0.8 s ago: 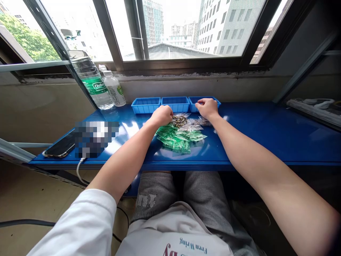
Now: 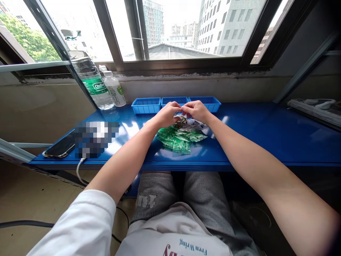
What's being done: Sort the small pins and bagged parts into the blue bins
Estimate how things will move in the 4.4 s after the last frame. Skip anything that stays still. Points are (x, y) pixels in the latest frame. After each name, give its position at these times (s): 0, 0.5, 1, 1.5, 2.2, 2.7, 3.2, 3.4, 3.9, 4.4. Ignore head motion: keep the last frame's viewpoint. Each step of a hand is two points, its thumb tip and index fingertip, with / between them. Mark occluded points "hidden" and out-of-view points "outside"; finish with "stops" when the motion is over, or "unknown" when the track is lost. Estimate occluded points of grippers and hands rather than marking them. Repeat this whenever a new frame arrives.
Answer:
small metal pin: (181, 108) (182, 108) (181, 108) (181, 109) (202, 103) (199, 104) hidden hidden hidden hidden
left hand: (179, 119)/(185, 114) (182, 118)/(185, 114) (178, 108)/(176, 113) (179, 109)/(178, 110) (175, 118)/(172, 119) (174, 119)/(172, 121) (173, 116)/(172, 118) (174, 109)/(173, 111) (176, 107)/(179, 109) (175, 107)/(179, 106)
right hand: (179, 108)/(182, 113) (180, 108)/(184, 112) (178, 107)/(183, 110) (178, 110)/(183, 111) (204, 102)/(204, 104) (200, 103)/(202, 105) (193, 103)/(195, 106) (185, 108)/(186, 110) (179, 110)/(177, 111) (180, 112)/(180, 111)

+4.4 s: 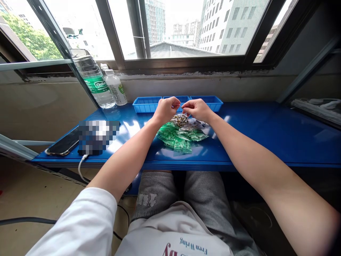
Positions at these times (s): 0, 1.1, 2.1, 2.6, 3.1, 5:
small metal pin: (181, 107) (201, 100) hidden hidden hidden hidden
left hand: (177, 106)/(181, 105) (172, 118)/(175, 118) (175, 112)/(177, 115) (178, 106)/(182, 107) (178, 107)/(183, 104) (174, 118)/(178, 119)
right hand: (182, 111)/(181, 110) (204, 100)/(204, 104) (195, 101)/(197, 106) (187, 105)/(184, 109) (180, 108)/(185, 112) unknown

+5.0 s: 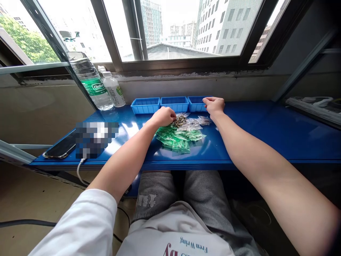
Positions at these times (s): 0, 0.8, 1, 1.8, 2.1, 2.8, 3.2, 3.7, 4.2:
small metal pin: hidden hidden hidden (179, 108) (181, 107) (204, 102) (201, 103) hidden hidden
left hand: (172, 118)/(176, 120) (172, 109)/(176, 110) (172, 108)/(176, 109) (175, 109)/(176, 110) (175, 111)/(176, 110) (187, 125)/(181, 117) (186, 124)/(182, 119) (176, 118)/(180, 119) (174, 118)/(180, 117)

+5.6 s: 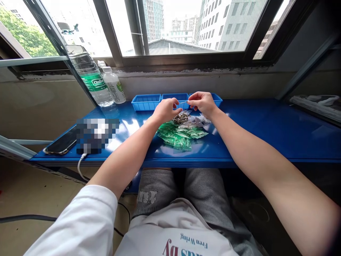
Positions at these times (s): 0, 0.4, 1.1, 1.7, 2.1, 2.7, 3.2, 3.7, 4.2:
small metal pin: (184, 102) (202, 98) hidden hidden hidden hidden hidden hidden hidden
small metal pin: hidden hidden hidden (181, 101) (182, 103) (191, 97) (200, 97) hidden hidden
left hand: (180, 110)/(178, 106) (178, 116)/(176, 118) (181, 105)/(174, 115) (177, 102)/(179, 103) (177, 104)/(180, 103) (179, 117)/(177, 119) (173, 116)/(178, 116) (175, 113)/(180, 112) (176, 104)/(181, 102)
right hand: (187, 103)/(189, 100) (205, 99)/(205, 97) (202, 99)/(202, 99) (179, 100)/(184, 108) (181, 102)/(185, 106) (193, 98)/(193, 97) (204, 97)/(202, 97) (201, 100)/(200, 100) (190, 98)/(191, 104)

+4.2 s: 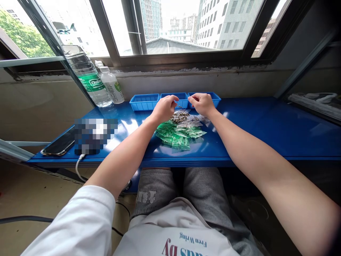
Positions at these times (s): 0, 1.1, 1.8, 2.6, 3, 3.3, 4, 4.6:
small metal pin: (180, 100) (181, 100) hidden (198, 100) hidden hidden hidden hidden
left hand: (174, 103)/(179, 102) (177, 102)/(180, 103) (177, 104)/(178, 106) (176, 116)/(178, 118) stops
right hand: (188, 97)/(189, 103) (179, 100)/(184, 103) unknown

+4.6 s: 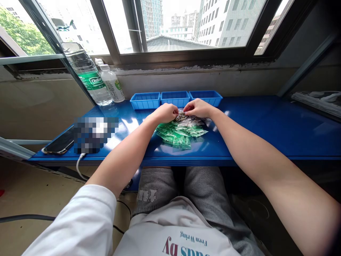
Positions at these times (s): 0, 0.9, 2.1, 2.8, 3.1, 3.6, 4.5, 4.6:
small metal pin: hidden (182, 105) (204, 95) hidden hidden hidden hidden hidden
left hand: (175, 115)/(178, 117) (179, 105)/(178, 113) (179, 115)/(176, 115) (176, 112)/(177, 113) (177, 105)/(178, 105) stops
right hand: (186, 115)/(183, 114) (182, 108)/(184, 105) (206, 95)/(205, 95) (195, 98)/(194, 100) (182, 104)/(186, 110) (175, 102)/(183, 109) stops

